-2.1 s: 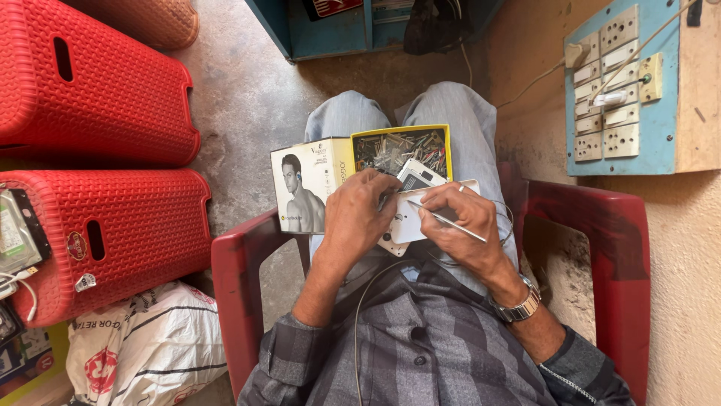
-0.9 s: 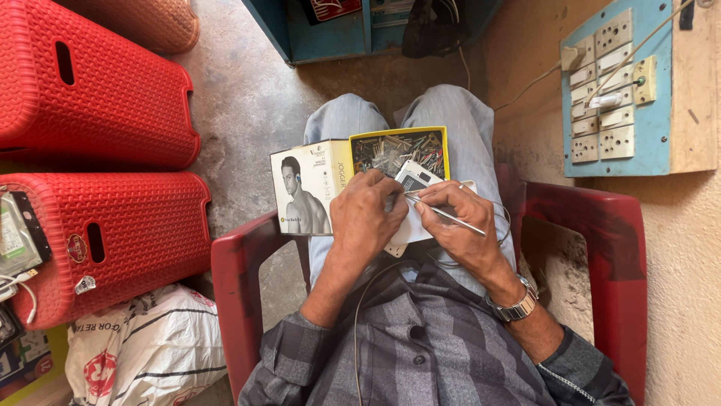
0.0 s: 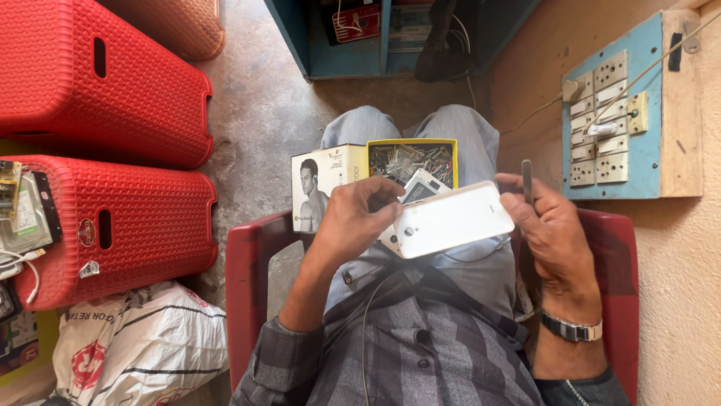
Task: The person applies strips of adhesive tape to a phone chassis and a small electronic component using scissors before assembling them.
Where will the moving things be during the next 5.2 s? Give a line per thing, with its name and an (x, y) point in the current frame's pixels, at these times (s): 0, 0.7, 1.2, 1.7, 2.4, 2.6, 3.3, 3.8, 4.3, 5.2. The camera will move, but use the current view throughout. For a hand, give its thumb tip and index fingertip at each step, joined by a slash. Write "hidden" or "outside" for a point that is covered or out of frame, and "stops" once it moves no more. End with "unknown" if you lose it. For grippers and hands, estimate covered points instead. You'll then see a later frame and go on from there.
white phone back cover: (454, 220) (450, 222) (449, 223) (449, 225) (440, 225) (433, 223) (436, 212) (435, 231) (488, 189) (511, 167)
metal tweezers: (527, 194) (525, 196) (526, 196) (523, 198) (514, 202) (507, 209) (511, 210) (512, 202) (566, 192) (580, 176)
left hand: (395, 205)/(397, 192) (389, 205)/(397, 190) (389, 205)/(397, 191) (388, 206)/(395, 192) (397, 205)/(398, 192) (393, 205)/(393, 187) (397, 209)/(393, 187) (386, 199)/(388, 185) (378, 195)/(371, 179) (367, 190)/(345, 151)
right hand: (511, 196)/(500, 182) (500, 203)/(484, 195) (501, 204)/(486, 196) (500, 206)/(484, 200) (488, 214)/(479, 195) (480, 218)/(479, 194) (479, 215)/(480, 196) (485, 216)/(468, 201) (537, 200)/(528, 183) (549, 188)/(548, 168)

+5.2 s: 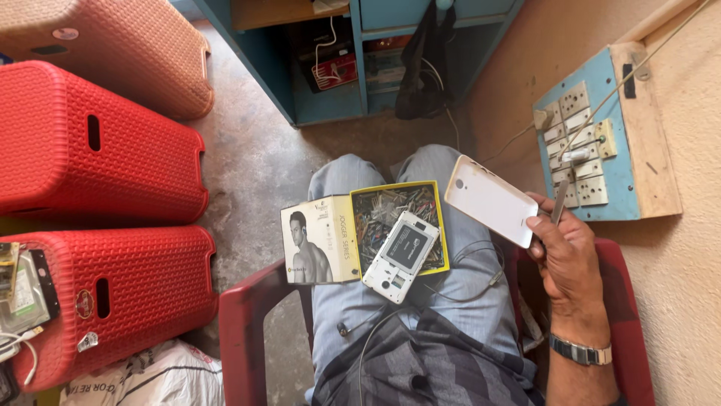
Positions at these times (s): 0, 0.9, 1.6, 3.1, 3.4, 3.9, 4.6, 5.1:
white phone back cover: (491, 202) (491, 202) (503, 207) (359, 269) (301, 257) stops
metal tweezers: (558, 206) (563, 201) (575, 208) hidden hidden hidden (466, 245) hidden
white smartphone with exposed battery: (401, 257) (395, 269) (386, 295) (385, 309) (380, 305) (412, 272) (435, 256) (400, 289)
left hand: (352, 243)/(327, 206) (405, 292)/(374, 221) (392, 318)/(383, 253) (325, 270)/(319, 243) (271, 264)/(260, 242) (265, 264)/(252, 241) stops
right hand: (530, 220)/(527, 200) (537, 216)/(533, 194) (549, 219)/(546, 198) (420, 257)/(412, 235) (406, 327)/(384, 284) (436, 300)/(420, 261) (471, 272)/(434, 266) (420, 316)/(407, 275)

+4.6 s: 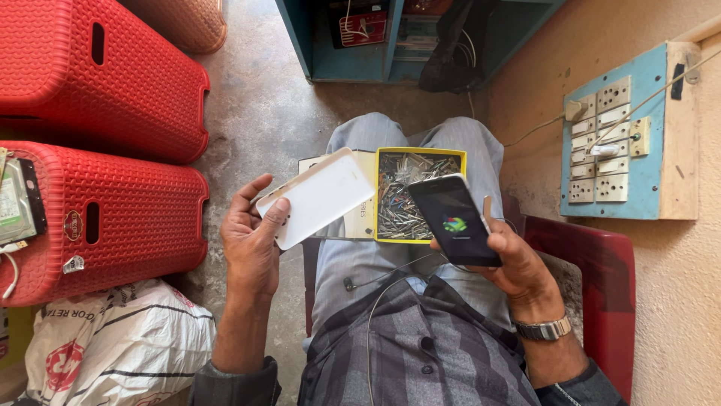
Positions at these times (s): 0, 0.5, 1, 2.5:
white smartphone with exposed battery: (455, 221) (414, 249) stops
right hand: (491, 240)/(449, 233) (428, 279)/(421, 238) (436, 262)/(438, 227) (434, 193)/(428, 183)

